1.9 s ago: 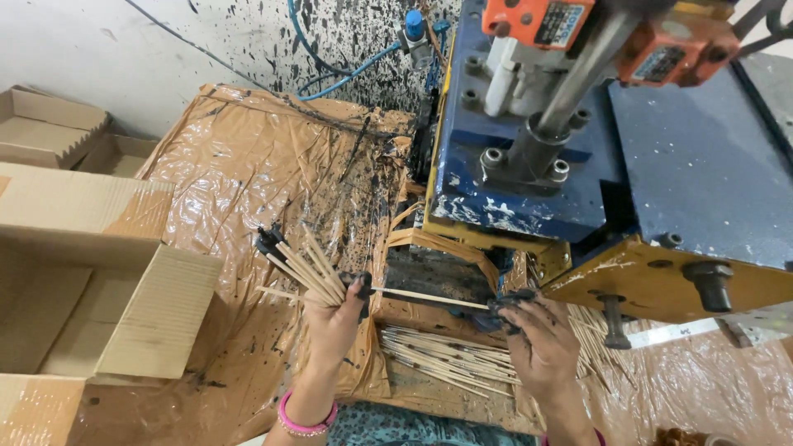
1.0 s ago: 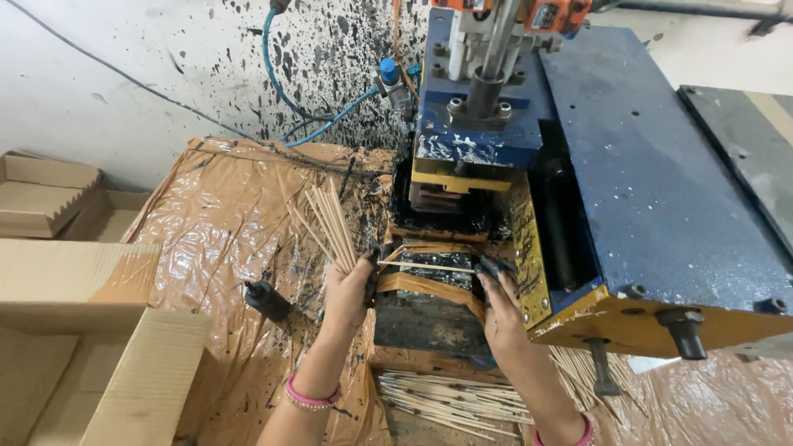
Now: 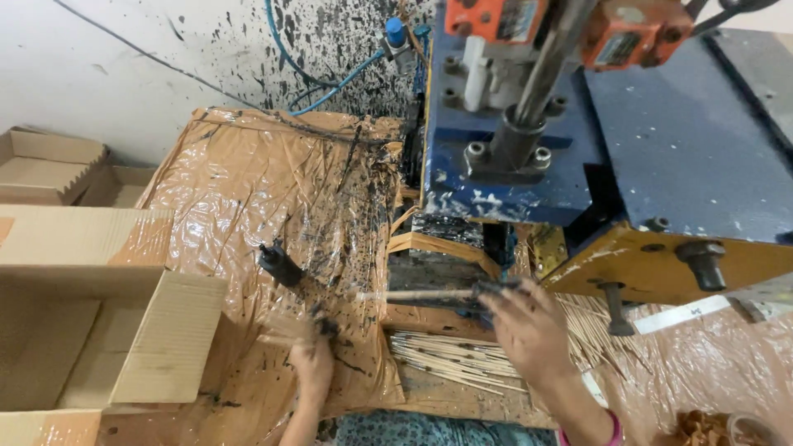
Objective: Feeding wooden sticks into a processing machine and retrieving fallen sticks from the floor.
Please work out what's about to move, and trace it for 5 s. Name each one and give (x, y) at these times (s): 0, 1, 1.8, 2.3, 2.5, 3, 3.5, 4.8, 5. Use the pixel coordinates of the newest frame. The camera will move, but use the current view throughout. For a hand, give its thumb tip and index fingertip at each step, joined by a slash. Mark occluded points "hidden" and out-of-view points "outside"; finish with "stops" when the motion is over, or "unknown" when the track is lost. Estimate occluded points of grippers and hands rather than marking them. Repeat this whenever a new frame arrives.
bundle of wooden sticks: (292, 330) (366, 184) (282, 290) (363, 218) (376, 174) (391, 177) (360, 298) (316, 316) (319, 344)
wooden stick: hidden hidden hidden (441, 262) (447, 222) (460, 226) hidden hidden hidden
left hand: (316, 336)/(321, 319) (393, 220)/(393, 228) (328, 301)/(332, 299) (374, 258)/(382, 258) (393, 210)/(396, 221) (409, 213)/(412, 222) (380, 316)/(390, 318) (334, 329)/(338, 307) (341, 345)/(346, 346)
right hand: (491, 307)/(483, 297) (514, 257)/(500, 238) (629, 345)/(638, 326) (516, 279)/(513, 254) (511, 242)/(495, 230) (518, 252)/(513, 235) (606, 340)/(615, 324) (596, 319)/(598, 308) (591, 350)/(603, 326)

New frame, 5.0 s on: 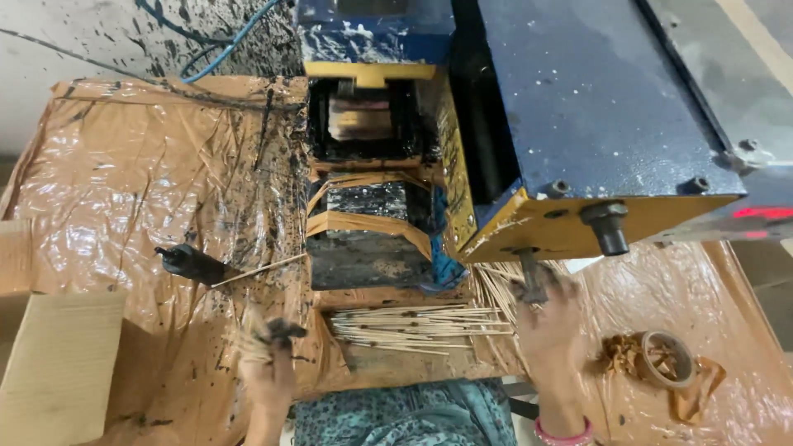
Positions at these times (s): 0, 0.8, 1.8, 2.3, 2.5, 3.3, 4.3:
bundle of wooden sticks: (253, 341) (291, 138) (372, 261) (284, 132) (281, 139) (374, 295) (248, 201)
wooden stick: hidden hidden (411, 277) (377, 180) (373, 183) hidden hidden
wooden stick: hidden hidden hidden hidden hidden (407, 295) (427, 212)
left hand: (277, 335)/(283, 336) (329, 177)/(333, 181) (346, 301)/(348, 301) (320, 174)/(327, 184) (319, 175)/(325, 185) (351, 313)/(355, 309) (279, 233)/(288, 233)
right hand: (522, 295)/(530, 271) (452, 217)/(431, 187) (473, 268)/(470, 251) (446, 210)/(434, 184) (446, 204)/(433, 182) (451, 287)/(448, 265) (491, 244)/(486, 227)

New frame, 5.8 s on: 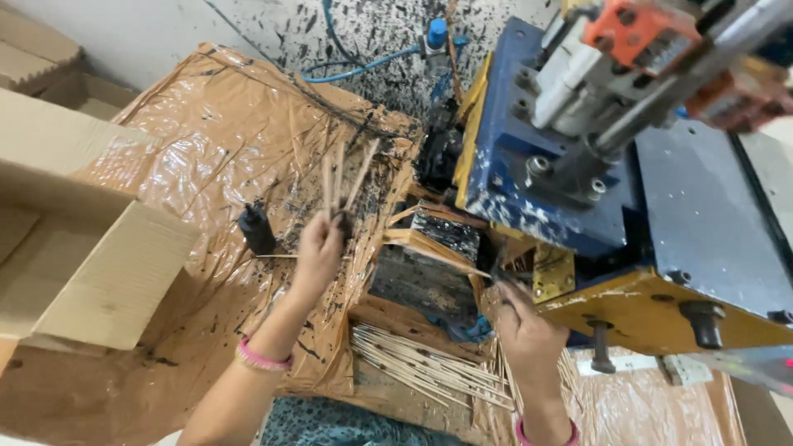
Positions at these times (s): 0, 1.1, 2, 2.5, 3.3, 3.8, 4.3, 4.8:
bundle of wooden sticks: (339, 183) (285, 288) (338, 177) (359, 170) (260, 255) (352, 219) (347, 176) (344, 169)
wooden stick: hidden hidden hidden hidden hidden (409, 271) (396, 236) (418, 229)
left hand: (346, 221)/(355, 222) (287, 317)/(297, 318) (359, 222)/(361, 230) (374, 211)/(374, 222) (276, 282)/(290, 275) (342, 260)/(342, 273) (367, 223)/(368, 233) (363, 210)/(360, 219)
right hand: (508, 303)/(508, 282) (447, 360)/(444, 340) (482, 271)/(470, 255) (484, 286)/(477, 253) (569, 376)/(578, 361) (468, 297)/(479, 280) (483, 301)/(474, 276) (465, 260)/(466, 246)

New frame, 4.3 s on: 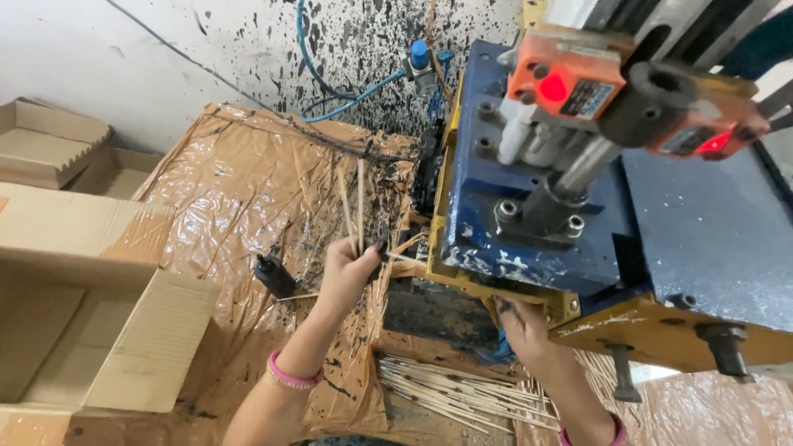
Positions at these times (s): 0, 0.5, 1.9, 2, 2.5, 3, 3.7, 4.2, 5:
bundle of wooden sticks: (353, 208) (349, 203) (316, 255) (302, 288) (380, 257) (366, 209) hidden hidden hidden
wooden stick: (409, 259) (431, 248) hidden hidden hidden hidden hidden hidden hidden
wooden stick: hidden hidden hidden hidden (431, 297) (405, 251) hidden hidden hidden
wooden stick: hidden hidden hidden hidden hidden hidden (457, 361) (417, 256) (499, 278)
left hand: (378, 250)/(381, 260) (373, 238)/(372, 248) (321, 299)/(327, 286) (311, 320)/(317, 305) (381, 285)/(378, 301) (392, 243)/(390, 252) (417, 379)/(420, 384) (367, 240)/(362, 257) (322, 299)/(327, 299)
right hand: (506, 314)/(493, 289) (486, 272)/(483, 259) (607, 367)/(603, 360) (616, 389)/(618, 372) (494, 315)/(491, 311) (497, 296)/(492, 281) (518, 396)/(520, 351) (487, 282)/(469, 269) (578, 354)/(580, 337)

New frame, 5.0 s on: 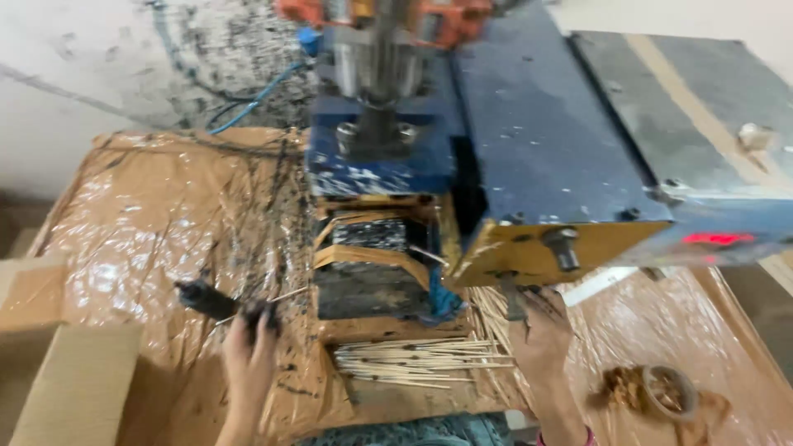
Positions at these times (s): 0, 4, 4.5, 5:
right hand: (513, 309)/(511, 292) (517, 354)/(508, 338) (517, 377)/(506, 368) (505, 361)/(491, 349)

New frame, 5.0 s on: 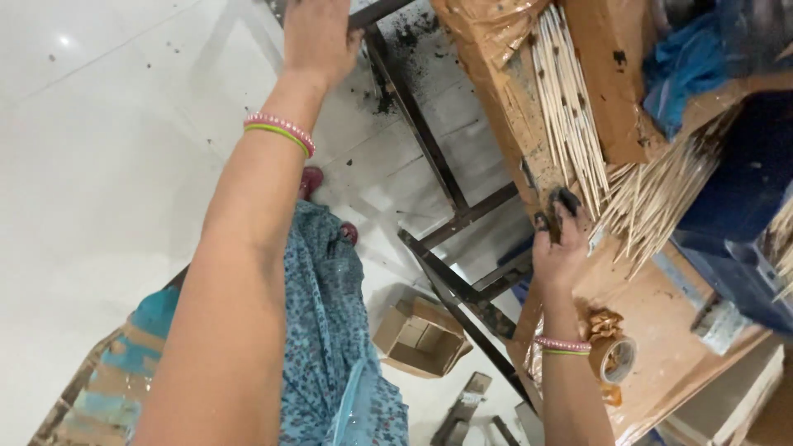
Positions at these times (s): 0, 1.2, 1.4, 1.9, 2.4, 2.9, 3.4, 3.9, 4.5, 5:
dark-tipped wooden stick: (242, 101) (242, 101) (242, 101) (242, 101) (242, 101) (242, 101) (273, 95) (294, 72) (287, 75) (293, 78)
dark-tipped wooden stick: (295, 78) (295, 78) (295, 78) (295, 78) (295, 78) (381, 70) (301, 100) (302, 70) (296, 71) (296, 75)
left hand: (359, 39)/(344, 3) (273, 135)/(265, 122) (320, 149)/(321, 140) (251, 114)/(241, 94) (251, 98)/(244, 91) (266, 117)/(246, 106) (273, 102)/(280, 105) (298, 96)/(298, 80) (292, 93)/(295, 86) (294, 99)/(298, 88)
right hand: (546, 227)/(557, 206) (321, 150)/(319, 134) (314, 110)/(307, 98) (329, 86)/(322, 82) (334, 97)/(331, 94) (396, 93)/(403, 79) (333, 118)/(327, 107) (376, 150)/(377, 144) (399, 172)/(403, 166) (395, 136)/(394, 142)

